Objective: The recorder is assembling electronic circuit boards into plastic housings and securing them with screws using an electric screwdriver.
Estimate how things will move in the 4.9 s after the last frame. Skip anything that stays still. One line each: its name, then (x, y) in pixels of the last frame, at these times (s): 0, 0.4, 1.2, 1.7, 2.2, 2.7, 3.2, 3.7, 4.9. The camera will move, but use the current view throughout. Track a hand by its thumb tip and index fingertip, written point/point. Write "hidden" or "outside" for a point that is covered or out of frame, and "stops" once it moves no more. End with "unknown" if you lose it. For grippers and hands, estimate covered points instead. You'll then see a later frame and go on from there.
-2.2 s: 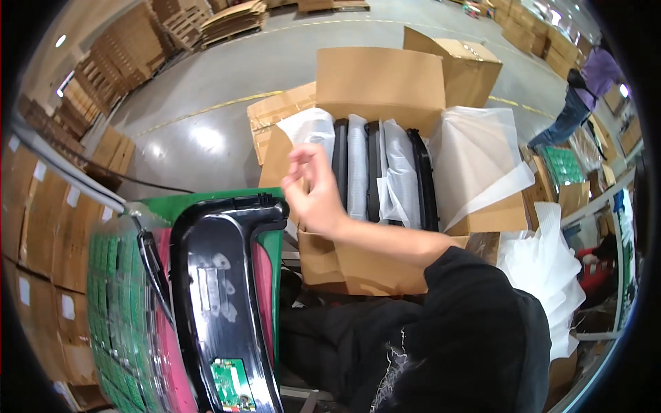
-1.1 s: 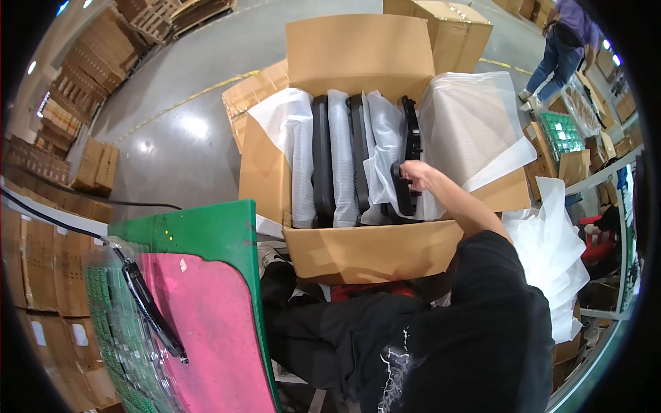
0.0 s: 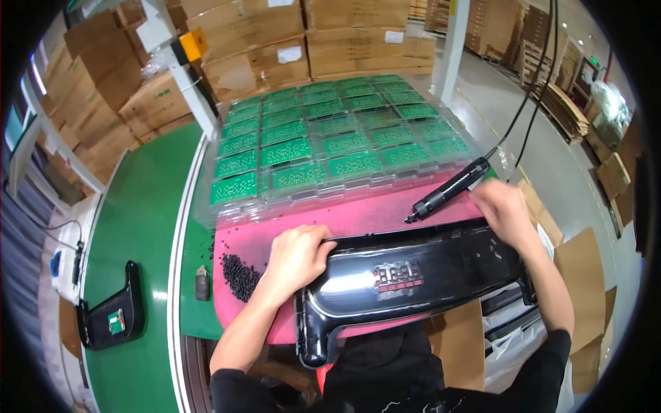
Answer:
green circuit board: hidden (429, 129) (387, 120) (389, 285) (397, 301) (387, 266) (385, 265) (386, 265) (375, 267)
left hand: (333, 246)/(325, 241) (324, 252)/(318, 244) (334, 245)/(318, 210) (357, 306)/(378, 287) (355, 326)/(371, 285) (348, 302)/(353, 261) (347, 302)/(351, 263) (345, 303)/(354, 262) (259, 262)/(255, 257)
right hand: (478, 200)/(481, 197) (441, 126)/(442, 126) (426, 162)/(403, 126) (413, 288)/(415, 235) (431, 292)/(429, 291) (416, 289)/(411, 249) (415, 288)/(409, 251) (417, 288)/(410, 250) (472, 164)/(469, 156)

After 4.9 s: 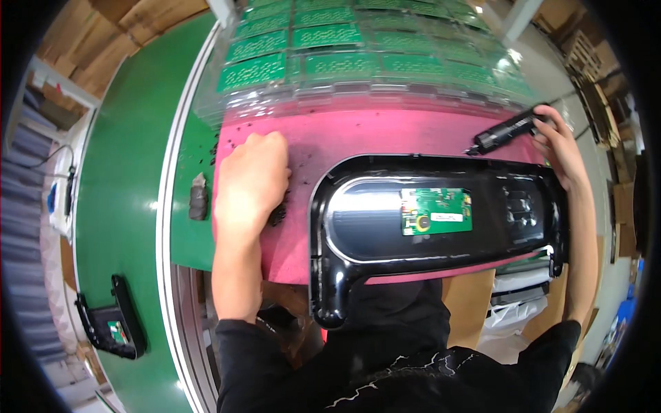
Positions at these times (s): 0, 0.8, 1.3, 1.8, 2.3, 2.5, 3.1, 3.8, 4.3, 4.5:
black electric screwdriver: (508, 130) (518, 95) (631, 204) hidden hidden (615, 183) (586, 168) (596, 212) (585, 221) (582, 224)
left hand: (278, 171)/(273, 165) (392, 180)/(391, 170) (414, 210)/(417, 198) (407, 227)/(406, 212) (409, 221)/(414, 212) (407, 202)/(409, 193) (405, 231)/(406, 223) (416, 230)/(419, 219) (417, 226)/(420, 214) (416, 224)/(419, 212)
right hand: (541, 119)/(538, 109) (497, 81)/(493, 69) (631, 234)/(605, 143) (615, 275)/(573, 158) (611, 248)/(568, 160) (583, 196)/(554, 143) (539, 175)/(523, 145) (620, 273)/(602, 199) (607, 304)/(594, 205) (606, 306)/(598, 208)

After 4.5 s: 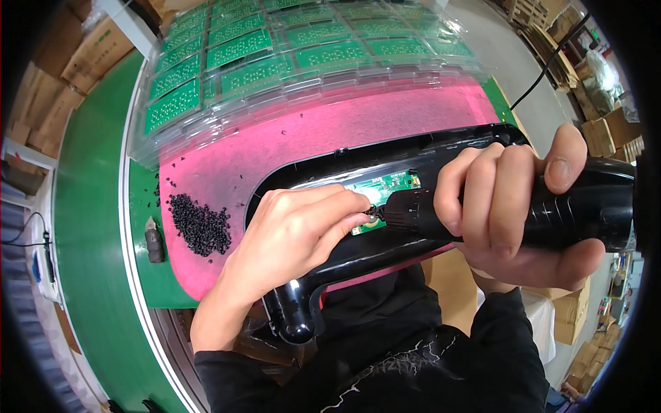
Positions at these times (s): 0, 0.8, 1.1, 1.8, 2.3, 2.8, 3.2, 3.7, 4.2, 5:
black electric screwdriver: (527, 204) (501, 154) (473, 126) (474, 129) (509, 187) (490, 175) (474, 178) (521, 202) (542, 173) (512, 149)
left hand: (358, 219)/(357, 207) (335, 194)/(336, 186) (332, 191)/(328, 186) (338, 204)/(334, 196) (351, 207)/(355, 197) (339, 196)/(338, 191) (346, 192)/(333, 194) (359, 228)/(355, 213) (350, 244)/(357, 183) (311, 173)/(310, 145)
right hand: (598, 280)/(562, 159) (539, 195)/(452, 106) (427, 159)/(395, 112) (422, 163)/(389, 113) (581, 236)/(507, 138) (449, 239)/(405, 162) (391, 278)/(361, 190) (585, 255)/(519, 150) (542, 199)/(501, 140) (491, 186)/(451, 131)

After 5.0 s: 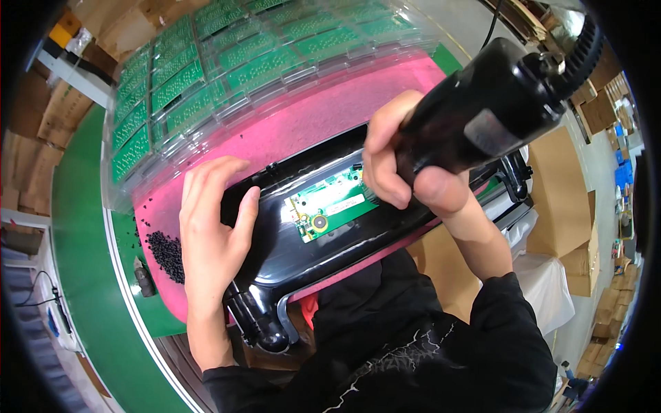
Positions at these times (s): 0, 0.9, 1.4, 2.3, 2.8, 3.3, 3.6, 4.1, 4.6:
black plastic housing: (351, 212) (371, 191) (38, 298) (115, 387) stops
black plastic housing: hidden (573, 241) (529, 224) (501, 214) (534, 235) (493, 193) (394, 219) (364, 201) (362, 201)
green circuit board: (333, 205) (322, 225) (60, 310) (119, 390) stops
green circuit board: (177, 86) (177, 86) (177, 86) (177, 86) (177, 86) (177, 86) (177, 86) (168, 91) (159, 81)
black electric screwdriver: (465, 119) (410, 78) stops
left hand: (253, 193)/(245, 167) (234, 220)/(220, 223) (102, 351)/(102, 343) (109, 306)/(81, 302) (125, 275)/(109, 259) (301, 194)/(296, 129) (308, 200)/(302, 182) (285, 184)/(280, 172) (276, 179)/(271, 163)
right hand: (411, 177)/(367, 122) (542, 128)/(547, 106) (490, 208)/(499, 206) (526, 199)/(523, 210) (552, 253)/(545, 251) (565, 215)/(550, 196) (483, 129)/(462, 128) (195, 93)/(167, 65) (182, 91)/(159, 43)

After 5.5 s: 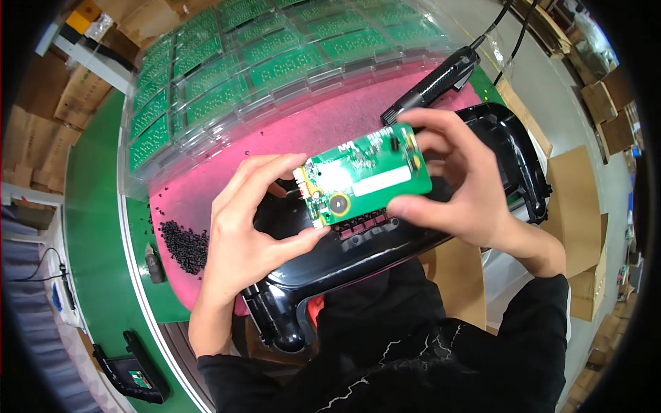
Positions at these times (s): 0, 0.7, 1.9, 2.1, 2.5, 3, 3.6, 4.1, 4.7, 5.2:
green circuit board: (364, 176) (377, 268) (361, 209) (360, 209) (355, 209) (351, 215) stops
black electric screwdriver: (434, 85) (434, 85) (434, 85) (434, 85) (434, 85) (434, 85) (422, 60) (445, 120) (456, 219) (477, 217)
left hand: (319, 226)/(304, 154) (323, 292)/(338, 239) (323, 256)/(316, 202) (322, 254)/(318, 200) (324, 251)/(317, 196) (227, 201)/(212, 189) (198, 223)/(201, 217) (300, 212)/(301, 199) (321, 221)/(317, 201) (317, 219)/(319, 208)
right hand: (402, 202)/(404, 116) (428, 285)/(422, 239) (411, 223)/(394, 173) (410, 222)/(391, 171) (410, 219)/(390, 169) (462, 144)/(451, 91) (422, 34)/(442, 8) (521, 56)/(446, 36) (618, 254)/(570, 148) (590, 270)/(506, 156)

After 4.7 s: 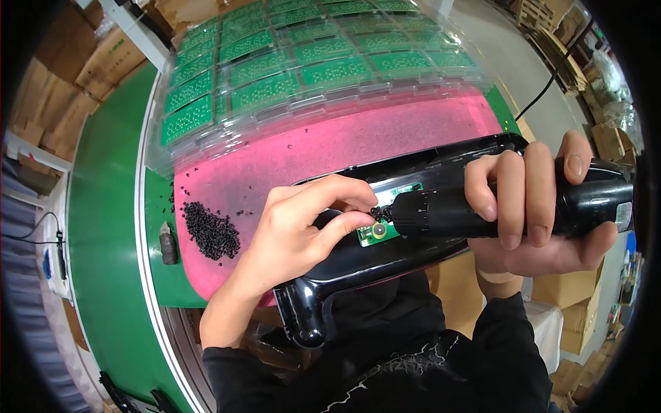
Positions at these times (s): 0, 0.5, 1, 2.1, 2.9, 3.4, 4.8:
black electric screwdriver: (511, 204) (524, 203) (521, 149) (509, 212) (493, 186) (462, 157) (504, 226)
left hand: (367, 217)/(367, 197) (358, 215)/(365, 205) (368, 232)/(367, 222) (369, 232)/(369, 219) (351, 212)/(346, 200) (352, 196)/(340, 195) (368, 246)/(354, 235)
right hand: (613, 237)/(580, 163) (595, 248)/(542, 165) (532, 141)/(486, 116) (599, 260)/(572, 176) (567, 235)/(490, 150) (423, 216)/(379, 157) (597, 282)/(551, 199)

